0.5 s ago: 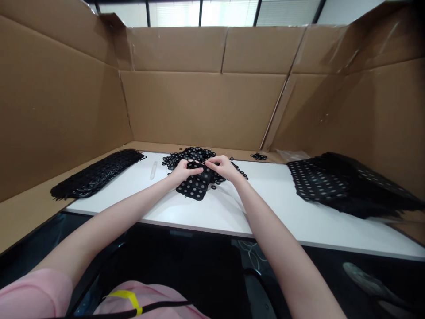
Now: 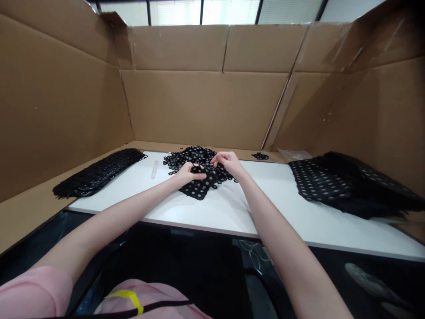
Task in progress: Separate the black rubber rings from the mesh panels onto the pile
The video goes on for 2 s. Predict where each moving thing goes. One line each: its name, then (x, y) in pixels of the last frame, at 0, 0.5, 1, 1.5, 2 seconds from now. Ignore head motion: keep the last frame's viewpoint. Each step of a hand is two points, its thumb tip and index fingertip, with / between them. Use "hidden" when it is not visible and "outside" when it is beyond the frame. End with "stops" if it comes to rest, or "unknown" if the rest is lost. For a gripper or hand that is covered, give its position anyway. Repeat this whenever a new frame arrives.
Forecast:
small black rubber ring: hidden (208, 164) (227, 151) hidden hidden
right hand: (213, 156)/(212, 165) (209, 161)/(207, 165) (227, 150)/(223, 153) (210, 156)/(206, 156) (208, 158)/(206, 154)

